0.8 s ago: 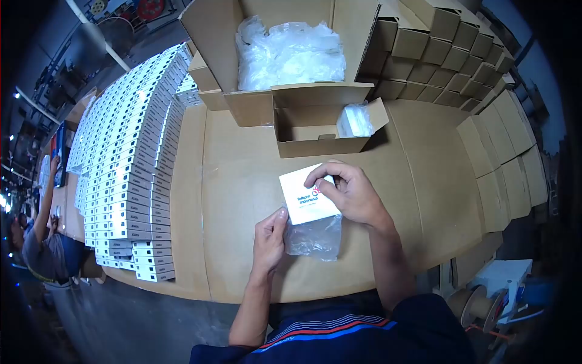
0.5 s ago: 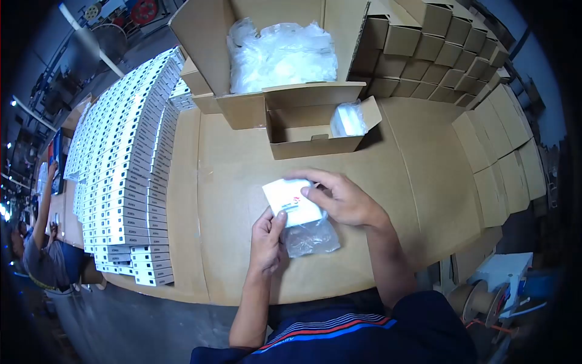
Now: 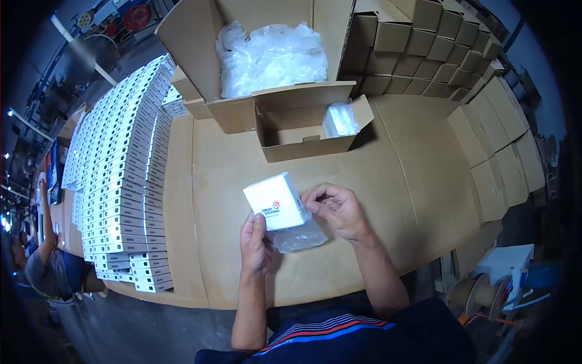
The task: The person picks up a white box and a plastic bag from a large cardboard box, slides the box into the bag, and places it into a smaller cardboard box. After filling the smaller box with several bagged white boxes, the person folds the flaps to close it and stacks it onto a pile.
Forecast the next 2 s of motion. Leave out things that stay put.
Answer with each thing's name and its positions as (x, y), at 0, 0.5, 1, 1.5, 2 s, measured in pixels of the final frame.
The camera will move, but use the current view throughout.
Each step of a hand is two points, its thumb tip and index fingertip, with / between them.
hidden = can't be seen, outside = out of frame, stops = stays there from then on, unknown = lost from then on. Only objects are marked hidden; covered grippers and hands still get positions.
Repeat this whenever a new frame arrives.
white box with logo: (275, 203) (284, 217) (289, 218) stops
clear plastic bag: (296, 233) (287, 224) (287, 214) stops
left hand: (258, 215)/(268, 205) (251, 217)/(251, 191) (247, 213)/(251, 184) (273, 208)/(286, 207) (268, 206)/(283, 209)
right hand: (307, 208)/(306, 205) (311, 209)/(309, 207) (299, 222)/(299, 193) (300, 218)/(293, 210) (298, 234)/(290, 223)

